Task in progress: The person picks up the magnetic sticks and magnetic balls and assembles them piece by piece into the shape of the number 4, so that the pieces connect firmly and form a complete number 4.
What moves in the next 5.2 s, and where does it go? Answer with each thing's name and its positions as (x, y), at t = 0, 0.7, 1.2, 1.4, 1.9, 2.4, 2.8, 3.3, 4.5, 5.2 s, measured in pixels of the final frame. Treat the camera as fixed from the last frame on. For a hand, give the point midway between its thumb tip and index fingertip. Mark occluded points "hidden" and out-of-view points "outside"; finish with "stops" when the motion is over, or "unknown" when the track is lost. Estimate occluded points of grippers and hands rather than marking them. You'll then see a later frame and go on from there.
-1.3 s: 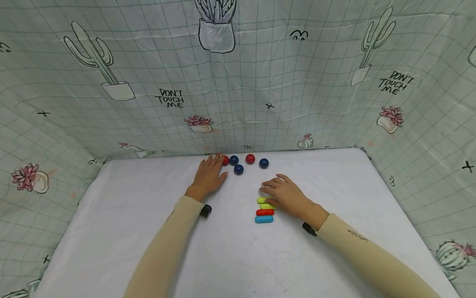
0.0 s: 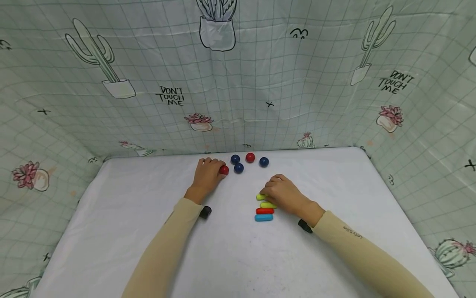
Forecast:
red magnetic ball: (224, 170) (227, 191) (231, 201) (231, 202) (229, 204) (224, 203) (220, 203) (217, 204) stops
yellow magnetic stick: (262, 197) (250, 196) (243, 199) (243, 201) (241, 203) (238, 202) (234, 202) (230, 203) stops
dark blue magnetic ball: (264, 162) (264, 162) (264, 162) (264, 162) (264, 162) (264, 162) (264, 162) (264, 161) (259, 180) (245, 198)
left hand: (227, 170) (230, 192) (233, 200) (234, 202) (232, 204) (228, 204) (223, 204) (220, 204) stops
right hand: (264, 196) (253, 196) (247, 198) (246, 199) (244, 201) (257, 183) (267, 169) (266, 162) (259, 181) (244, 198)

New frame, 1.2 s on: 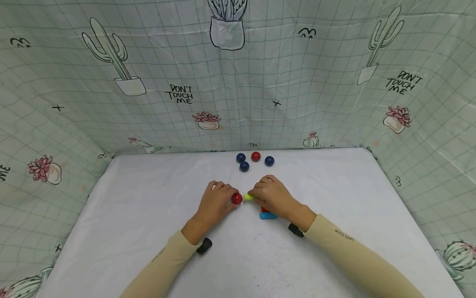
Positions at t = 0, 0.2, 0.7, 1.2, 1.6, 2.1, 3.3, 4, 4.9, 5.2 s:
red magnetic ball: (237, 199) (237, 199) (235, 202) (230, 201) (226, 201) (223, 201) (220, 202) (221, 202) (218, 203) (216, 204)
yellow magnetic stick: (249, 197) (248, 199) (247, 201) (244, 199) (240, 200) (236, 201) (234, 199) (235, 200) (233, 201) (230, 203)
dark blue magnetic ball: (269, 161) (269, 161) (269, 161) (269, 161) (269, 161) (269, 160) (264, 178) (250, 196) (247, 201) (244, 203)
left hand: (239, 198) (239, 200) (238, 202) (234, 201) (229, 202) (226, 202) (223, 202) (224, 203) (222, 203) (220, 204)
right hand: (253, 196) (251, 198) (250, 199) (263, 182) (272, 168) (271, 161) (264, 180) (249, 196) (246, 201) (243, 203)

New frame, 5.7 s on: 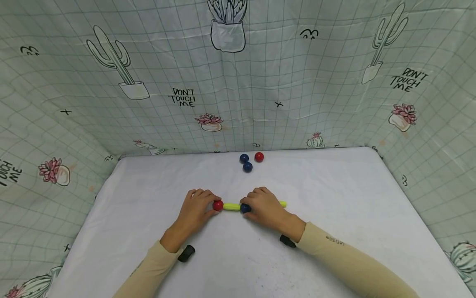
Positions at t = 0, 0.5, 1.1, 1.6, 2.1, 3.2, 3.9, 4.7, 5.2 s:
red magnetic ball: (218, 205) (216, 202) (218, 198) stops
yellow magnetic stick: (231, 206) (228, 207) (223, 211) stops
dark blue magnetic ball: (245, 208) (241, 212) (226, 223) (225, 224) (223, 224) (219, 223) stops
yellow magnetic stick: (283, 204) (283, 204) (283, 204) (283, 204) hidden (276, 201) (268, 200) (237, 222) (232, 222)
right hand: (244, 208) (242, 212) (233, 222) (235, 219) (252, 205) (279, 200) (270, 201) (241, 221) (236, 221)

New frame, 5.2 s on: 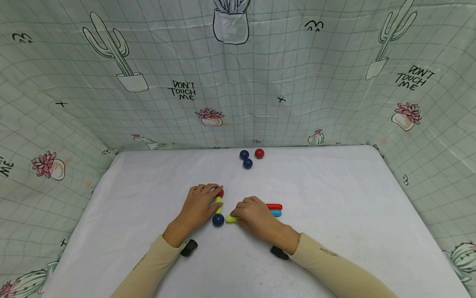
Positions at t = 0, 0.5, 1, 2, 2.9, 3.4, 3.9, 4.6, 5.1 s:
red magnetic ball: (259, 153) (259, 153) (259, 153) (259, 153) (258, 154) (260, 157) (260, 166) (249, 207) (245, 213)
left hand: (225, 195) (224, 196) (225, 216) (221, 216) stops
right hand: (235, 218) (234, 218) (234, 218) (246, 191) (259, 158) (261, 157) (261, 168) (250, 206) (246, 214)

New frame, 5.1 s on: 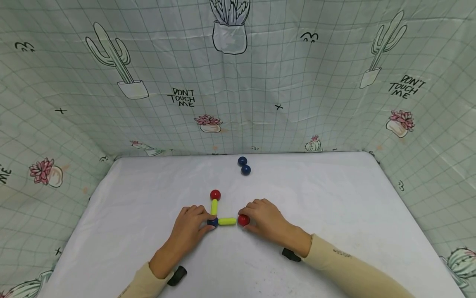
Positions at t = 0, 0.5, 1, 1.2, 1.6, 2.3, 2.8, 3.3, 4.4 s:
red magnetic stick: (275, 213) (275, 213) (275, 213) (275, 213) (275, 213) (275, 213) (272, 213) (270, 209) (264, 204)
right hand: (244, 220) (243, 223) (243, 222) (243, 222) (244, 222) (264, 210) (273, 209) (271, 208) (264, 204)

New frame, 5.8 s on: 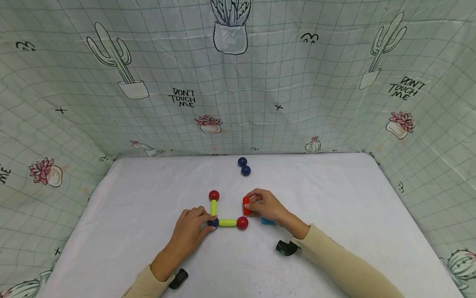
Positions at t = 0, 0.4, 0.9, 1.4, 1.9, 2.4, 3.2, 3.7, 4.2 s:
left hand: (217, 222) (218, 222) (218, 223) (219, 222) (243, 224) stops
right hand: (247, 202) (245, 203) (244, 204) (244, 204) (244, 204) (247, 202) (253, 171) (250, 168) (247, 170)

